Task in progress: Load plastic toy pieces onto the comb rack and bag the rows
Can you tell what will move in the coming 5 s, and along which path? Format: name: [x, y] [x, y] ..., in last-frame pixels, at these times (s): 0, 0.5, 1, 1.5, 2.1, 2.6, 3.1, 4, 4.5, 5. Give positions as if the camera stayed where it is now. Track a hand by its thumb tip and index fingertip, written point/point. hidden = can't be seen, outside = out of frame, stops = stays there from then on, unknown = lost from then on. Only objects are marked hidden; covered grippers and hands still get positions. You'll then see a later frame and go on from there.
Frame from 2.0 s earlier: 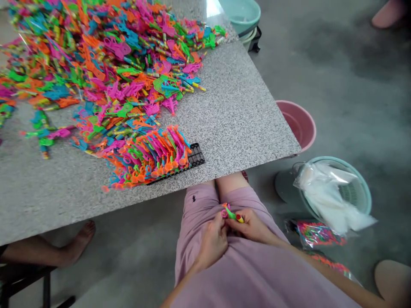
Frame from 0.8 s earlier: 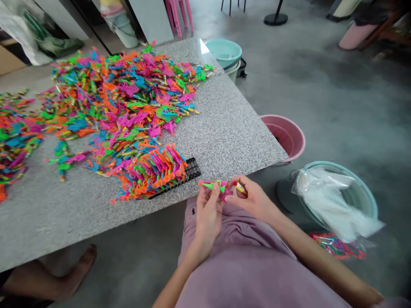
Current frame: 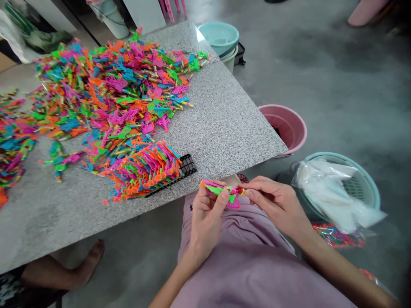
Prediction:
green and pink toy gun: [223, 192] [217, 187] [197, 162] [189, 168] hidden hidden hidden hidden hidden hidden
blue and pink toy gun: hidden hidden hidden hidden [169, 102] [200, 118] [189, 154] [174, 160] hidden hidden
blue toy gun: hidden hidden hidden hidden hidden hidden hidden hidden [170, 105] [202, 138]
left hand: [228, 192]/[224, 188] [224, 192]/[221, 185] [180, 170]/[182, 166] [174, 171]/[180, 166] [176, 170]/[178, 165] [176, 168]/[178, 165] [176, 167]/[178, 164] [175, 168]/[183, 159] [175, 170]/[181, 167] [174, 170]/[180, 168]
right hand: [247, 191]/[237, 188] [232, 199]/[227, 201] [189, 175]/[191, 177] [187, 173]/[185, 171] [180, 116]/[176, 104] [200, 129]/[201, 132] [184, 159]/[180, 155] [171, 161]/[169, 162] [183, 112]/[183, 116] [197, 159]/[198, 156]

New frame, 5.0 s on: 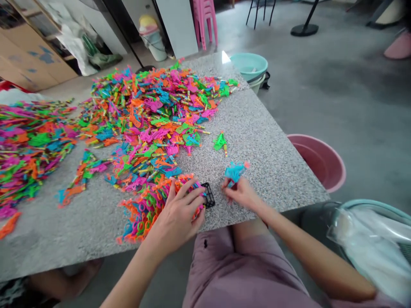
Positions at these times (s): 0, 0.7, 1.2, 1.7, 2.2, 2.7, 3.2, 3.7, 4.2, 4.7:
blue toy gun: [235, 173] [211, 195] [200, 198] hidden hidden hidden hidden hidden hidden hidden
green toy gun: [221, 142] [221, 142] [221, 142] [215, 170] [201, 185] [199, 183] [199, 183] [199, 183] [199, 183] hidden
green and blue toy gun: [191, 139] [191, 139] [191, 139] [191, 139] [191, 139] [191, 142] [217, 170] [219, 188] [214, 192] [206, 197]
left hand: [202, 207]/[208, 205] [199, 207]/[206, 192] [200, 205]/[204, 200] [204, 206]/[204, 202] [202, 206]/[208, 196] [202, 209]/[207, 200] [203, 208]/[207, 200] [205, 208]/[208, 201] [202, 207]/[209, 191] [203, 206]/[208, 185]
right hand: [223, 191]/[223, 187] [212, 206]/[211, 204] [209, 198]/[206, 189] [205, 181]/[204, 179] [195, 185]/[195, 187] [203, 149]/[201, 145] [202, 164]/[204, 168] [215, 203]/[217, 199] [217, 204]/[216, 202] [210, 207]/[209, 202]

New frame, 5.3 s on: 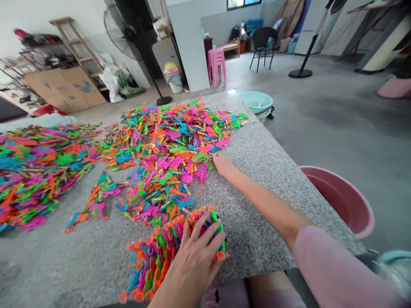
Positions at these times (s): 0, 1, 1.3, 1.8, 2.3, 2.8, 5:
black comb rack loaded with toys: [173, 255] [173, 255] [173, 255] [173, 255] [173, 255] [173, 255] [228, 252]
green and pink toy gun: hidden hidden hidden [209, 175] [226, 188] [274, 275] hidden
small red toy cap: hidden [236, 175] [237, 177] [242, 181] [252, 188] [314, 274] hidden
left hand: [219, 250]/[226, 236] [223, 175]/[218, 173] [221, 180]/[217, 176] [208, 181]/[202, 183] [240, 181]/[229, 186] [292, 275]/[273, 248] unknown
right hand: [218, 161]/[213, 157] [235, 178]/[233, 179] [230, 178]/[229, 183] [216, 179]/[220, 177] [246, 197]/[242, 190] [332, 291]/[308, 268] [263, 253]/[258, 245]

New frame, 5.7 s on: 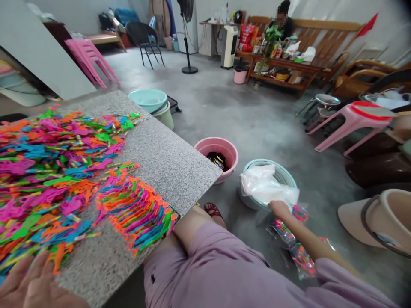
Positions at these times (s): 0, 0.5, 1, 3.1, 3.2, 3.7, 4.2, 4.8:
black comb rack loaded with toys: [136, 210] [136, 210] [136, 210] [178, 258] [178, 259] [172, 255] [170, 254] [176, 256]
clear plastic bag: [275, 196] [236, 221] [232, 217] [155, 193] [162, 200] [158, 201] [153, 207] [167, 207]
right hand: [273, 205]/[271, 208] [228, 197]/[232, 201] [238, 203]/[237, 202] [171, 219]/[167, 222] [178, 228]/[172, 228] [181, 229]/[177, 231] [183, 240]/[182, 245] [200, 264]/[197, 269]

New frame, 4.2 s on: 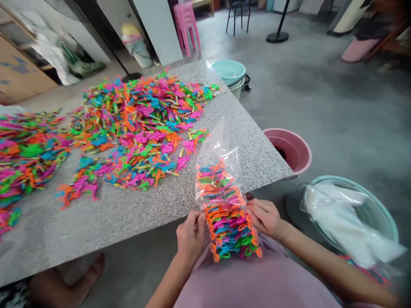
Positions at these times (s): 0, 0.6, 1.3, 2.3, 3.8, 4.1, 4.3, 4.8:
black comb rack loaded with toys: [226, 214] [231, 219] [236, 223] [220, 214] outside hidden hidden hidden
clear plastic bag: [220, 171] [231, 175] [234, 183] [219, 196] outside hidden hidden hidden
left hand: [200, 215]/[203, 224] [205, 231]/[207, 236] [211, 232]/[214, 238] [207, 231]/[211, 235] [219, 173]/[214, 170] [250, 161]/[242, 151] [253, 161]/[247, 150] [251, 163]/[246, 151]
right hand: [248, 212]/[245, 215] [265, 242]/[260, 243] [274, 245]/[265, 244] [265, 255]/[268, 255] unknown

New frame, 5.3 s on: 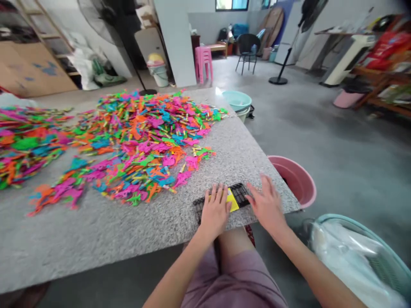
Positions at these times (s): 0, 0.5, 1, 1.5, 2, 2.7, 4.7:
black comb rack with yellow label: [223, 202] [226, 199] [222, 189] [218, 200] [219, 192] [220, 192] [212, 196]
pink toy gun: hidden hidden hidden [189, 163] [205, 196] [194, 208] [181, 210]
left hand: [229, 202]/[227, 186] [223, 215]/[218, 190] [200, 208]/[204, 191] [215, 230]/[216, 210] [237, 228]/[227, 209] [235, 228]/[232, 210] [119, 193]/[115, 187]
right hand: [240, 195]/[238, 183] [218, 201]/[213, 187] [243, 187]/[231, 181] [194, 156]/[188, 157] [199, 209]/[198, 208] [195, 214]/[193, 215] [204, 156]/[202, 157]

